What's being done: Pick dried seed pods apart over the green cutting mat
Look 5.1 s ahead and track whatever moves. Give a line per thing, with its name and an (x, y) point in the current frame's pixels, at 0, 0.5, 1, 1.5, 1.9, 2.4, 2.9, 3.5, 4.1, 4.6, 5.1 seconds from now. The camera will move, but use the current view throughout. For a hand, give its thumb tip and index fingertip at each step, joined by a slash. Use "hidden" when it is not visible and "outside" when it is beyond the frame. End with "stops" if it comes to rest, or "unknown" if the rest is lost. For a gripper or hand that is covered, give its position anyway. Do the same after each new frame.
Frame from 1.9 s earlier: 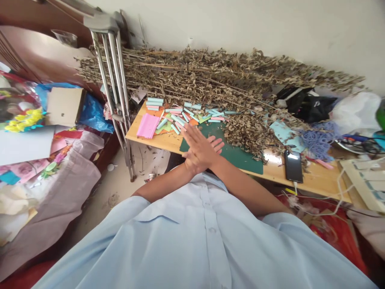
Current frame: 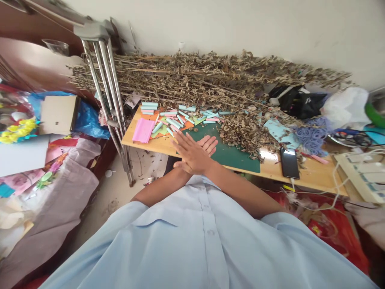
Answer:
light blue paper tube: hidden hidden hidden hidden hidden hidden hidden hidden hidden (191, 118) (194, 131)
rolled dried leaf wad: hidden hidden hidden (201, 150) (212, 151) hidden hidden hidden hidden hidden hidden
right hand: (176, 166)/(172, 141) (179, 159)/(178, 136) (189, 147)/(192, 123) (203, 152)/(200, 149) (212, 155)/(211, 149) (221, 157)/(219, 153) (209, 157)/(206, 154) (227, 154)/(226, 150) (226, 154)/(224, 153) stops

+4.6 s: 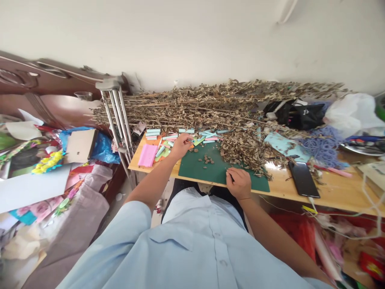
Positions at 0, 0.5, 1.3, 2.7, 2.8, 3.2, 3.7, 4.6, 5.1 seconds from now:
light blue paper tube: (190, 140) (193, 153) (193, 166) (201, 166) (201, 166) (203, 170) stops
left hand: (192, 143)/(193, 141) (195, 156)/(194, 153) (192, 161)/(192, 160) (203, 168)/(202, 166) (203, 169)/(203, 167) (204, 171)/(205, 169) stops
right hand: (229, 174)/(226, 172) (229, 174)/(227, 173) (229, 174)/(227, 173) (208, 169)/(205, 168) (208, 169)/(205, 168) (207, 167)/(208, 166) (204, 169)/(205, 167) (205, 170)/(201, 172) (204, 170)/(203, 171)

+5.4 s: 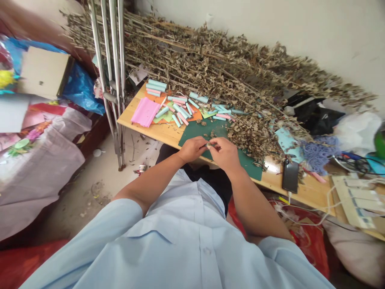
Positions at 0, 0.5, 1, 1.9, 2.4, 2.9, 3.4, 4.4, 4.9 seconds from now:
right hand: (211, 146)/(209, 144) (212, 146)/(209, 146) (212, 145)/(209, 137) (212, 147)/(205, 138) (215, 145)/(212, 138) (215, 145)/(209, 138) (217, 144)/(212, 136) (214, 141)/(211, 140) (214, 143)/(214, 143)

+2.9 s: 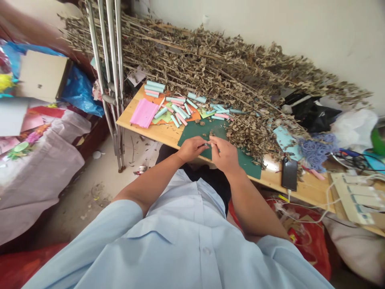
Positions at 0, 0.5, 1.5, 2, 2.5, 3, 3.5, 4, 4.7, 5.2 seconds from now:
right hand: (214, 144)/(208, 137) (215, 143)/(210, 136) (212, 140)/(210, 140) (213, 143)/(212, 142) (210, 144)/(207, 145) stops

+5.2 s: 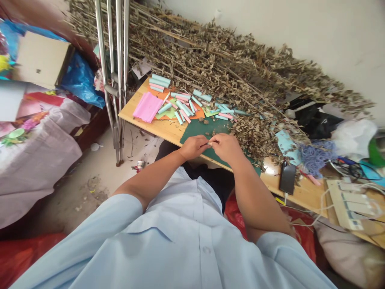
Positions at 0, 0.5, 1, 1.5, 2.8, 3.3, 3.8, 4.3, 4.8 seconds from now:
small dried leaf pellet: hidden hidden hidden hidden (218, 139) (219, 140) (215, 143) (211, 143) hidden
right hand: (211, 143)/(209, 145) (211, 144)/(208, 144) (211, 144)/(209, 145) (213, 143)/(209, 137) (226, 141)/(224, 137) (219, 143)/(220, 136) (217, 144)/(216, 143) (214, 145)/(211, 146) (214, 145)/(211, 146)

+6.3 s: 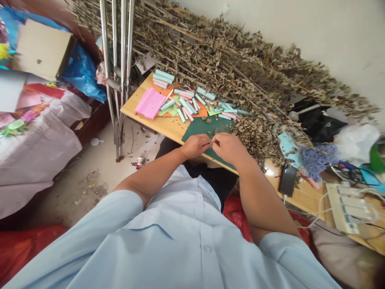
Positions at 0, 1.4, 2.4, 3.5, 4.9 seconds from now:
right hand: (216, 143)/(212, 145) (218, 142)/(214, 134) (216, 144)/(213, 141) (215, 143)/(210, 135) (214, 145)/(213, 137)

